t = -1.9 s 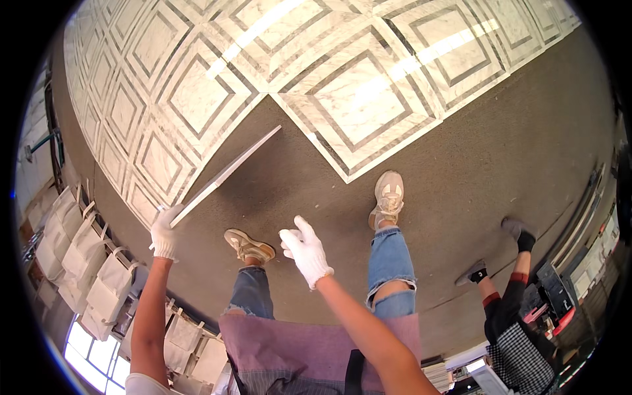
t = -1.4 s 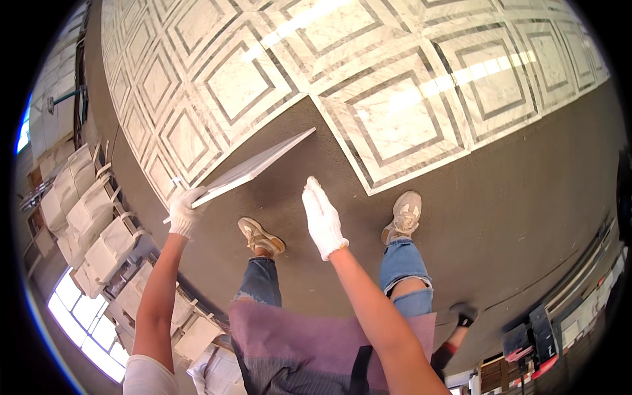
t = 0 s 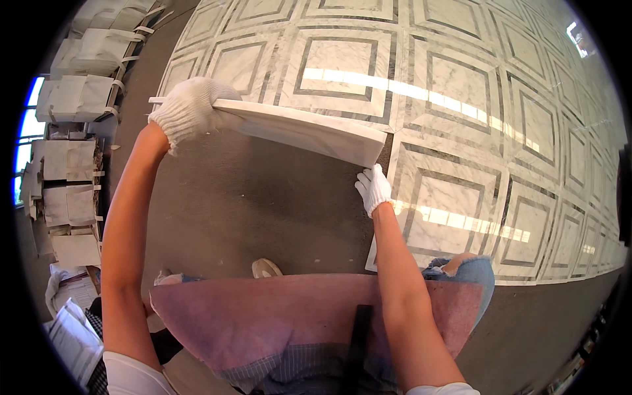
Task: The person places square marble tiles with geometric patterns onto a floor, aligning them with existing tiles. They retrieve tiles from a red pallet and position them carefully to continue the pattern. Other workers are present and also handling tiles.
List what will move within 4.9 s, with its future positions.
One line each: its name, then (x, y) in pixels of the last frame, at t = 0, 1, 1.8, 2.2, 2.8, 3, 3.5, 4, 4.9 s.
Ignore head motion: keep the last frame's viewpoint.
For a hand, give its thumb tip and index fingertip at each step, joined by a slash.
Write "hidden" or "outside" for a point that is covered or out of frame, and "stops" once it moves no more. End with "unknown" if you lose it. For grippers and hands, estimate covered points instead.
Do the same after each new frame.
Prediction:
square white marble tile with grey frames: (291, 128) (265, 210) (244, 216) (241, 216) (290, 202) (307, 196) (311, 203) (305, 203) (305, 203)
left hand: (230, 121)/(233, 109) (257, 255)/(244, 240) (206, 266)/(211, 255) (193, 255)/(199, 252) (229, 205)/(231, 207) (246, 194)/(248, 195) (255, 203)/(256, 205) (284, 154)/(278, 147) (261, 131)/(258, 120)
right hand: (378, 163)/(368, 166) (336, 218)/(327, 210) (312, 187)/(329, 187) (297, 195)/(314, 198) (349, 237)/(357, 243) (360, 237)/(367, 243) (362, 246)/(366, 251) (369, 249)/(365, 259) (371, 250)/(367, 260)

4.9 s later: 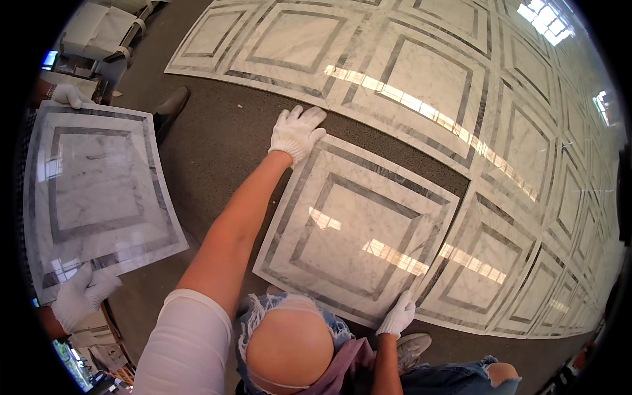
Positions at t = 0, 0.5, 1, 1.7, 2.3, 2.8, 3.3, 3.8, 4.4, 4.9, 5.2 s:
square white marble tile with grey frames: (355, 232) (356, 231) (359, 235) (356, 234) (367, 219) (366, 217) (359, 214) (367, 216) (367, 215) (368, 218) (357, 213)
left hand: (322, 127)/(319, 111) (328, 127)/(328, 115) (288, 173)/(278, 168) (273, 217)/(274, 230) (283, 202)/(283, 213) (284, 198)/(284, 210) (284, 197)/(282, 208) (285, 197)/(279, 210) (284, 196)/(273, 206) (309, 188)/(294, 165) (313, 163)/(293, 150)
right hand: (408, 292)/(398, 301) (409, 292)/(398, 301) (405, 290)/(396, 299) (408, 291)/(400, 297) (420, 276)/(410, 283) (419, 273)/(411, 283) (436, 265)/(429, 277) (426, 268)/(427, 270) (419, 271)/(426, 273) (432, 263)/(438, 266) (454, 247)/(466, 249)

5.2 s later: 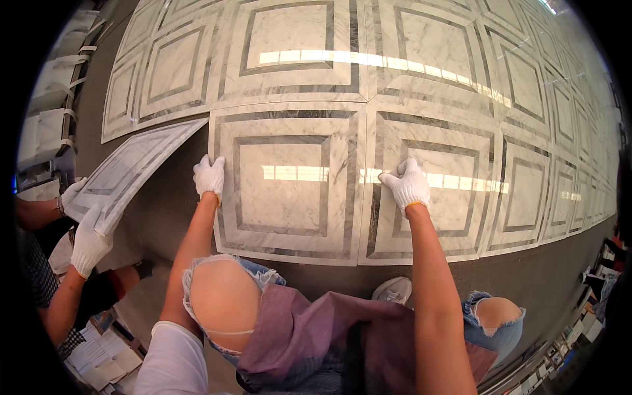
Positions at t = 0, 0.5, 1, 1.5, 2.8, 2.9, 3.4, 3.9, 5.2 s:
left hand: (221, 160)/(205, 156) (221, 162)/(210, 157) (259, 261)/(265, 272) (261, 258)/(265, 260) (259, 253)/(266, 262) (260, 253)/(266, 263) (256, 254)/(256, 265) stops
right hand: (386, 177)/(403, 174) (383, 178)/(401, 173) (335, 258)/(333, 272) (346, 255)/(337, 267) (343, 257)/(335, 267) (343, 257)/(336, 267) (344, 258)/(337, 268) (345, 257)/(336, 268) (366, 130)/(367, 113)

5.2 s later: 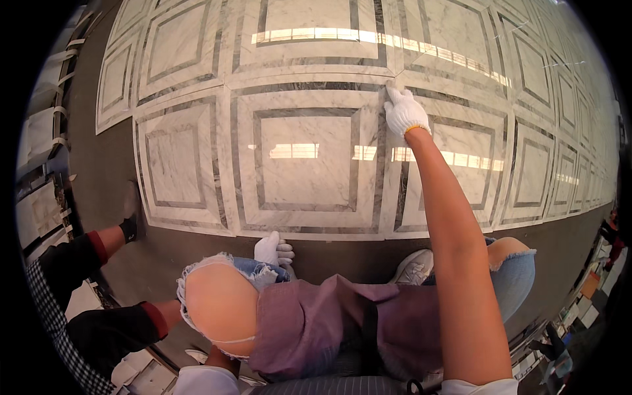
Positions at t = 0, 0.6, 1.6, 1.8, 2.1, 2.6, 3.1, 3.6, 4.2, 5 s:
left hand: (275, 231)/(279, 243) (276, 233)/(289, 236) (280, 239)/(284, 240) (280, 232)/(282, 242) (279, 233)/(285, 241) (272, 240)/(274, 243) outside unknown
right hand: (391, 105)/(391, 88) (377, 228)/(376, 233) (382, 232)/(378, 238) (378, 229)/(373, 237) (380, 229)/(375, 237) (393, 237)/(403, 236) (522, 391)/(522, 374) unknown

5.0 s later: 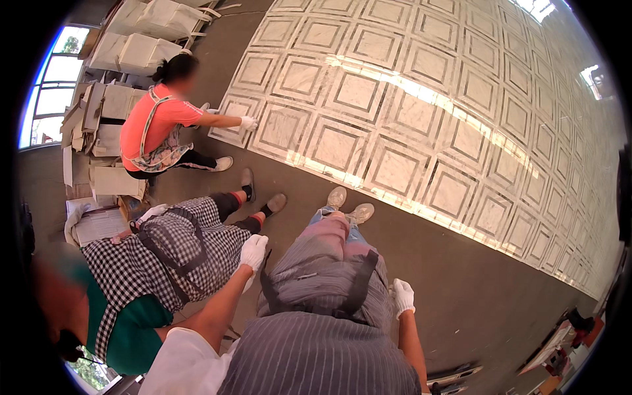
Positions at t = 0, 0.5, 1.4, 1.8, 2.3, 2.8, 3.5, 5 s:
left hand: (265, 239)/(265, 243) (267, 229)/(267, 234) (335, 221)/(332, 217) (380, 263)/(375, 258) (443, 259)/(443, 254) (511, 289)/(509, 287) (526, 304)/(523, 302) (559, 318)/(558, 315)
right hand: (397, 278)/(393, 280) (391, 268)/(389, 270) (382, 308)/(379, 306) (402, 340)/(400, 339) (470, 339)/(469, 333) (429, 338)/(424, 337) (505, 364)/(504, 362) (545, 345)/(545, 343)

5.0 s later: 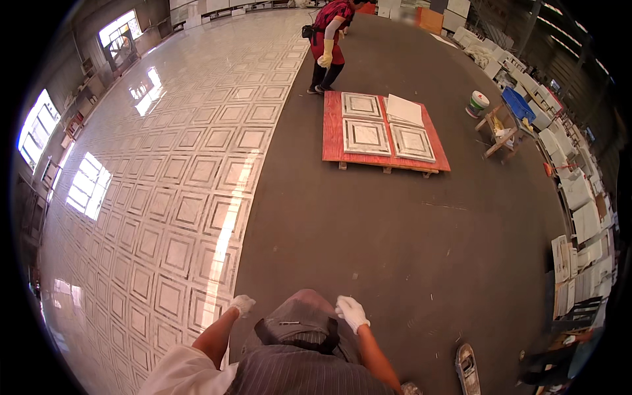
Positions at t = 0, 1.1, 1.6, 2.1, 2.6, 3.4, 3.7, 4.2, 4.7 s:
left hand: (254, 302)/(252, 304) (329, 146)/(325, 153) (338, 120)/(337, 127) (362, 134)/(360, 141) (362, 122)/(359, 129) (351, 137)/(349, 142) (347, 146)/(339, 148) (344, 150)/(340, 155) (346, 137)/(344, 143)
right hand: (343, 302)/(339, 302) (390, 136)/(388, 137) (375, 102)/(375, 103) (387, 111)/(388, 112) (400, 118)/(401, 119) (388, 141)/(391, 144) (384, 149)/(390, 152) (382, 151)/(390, 155) (388, 143)/(390, 149)

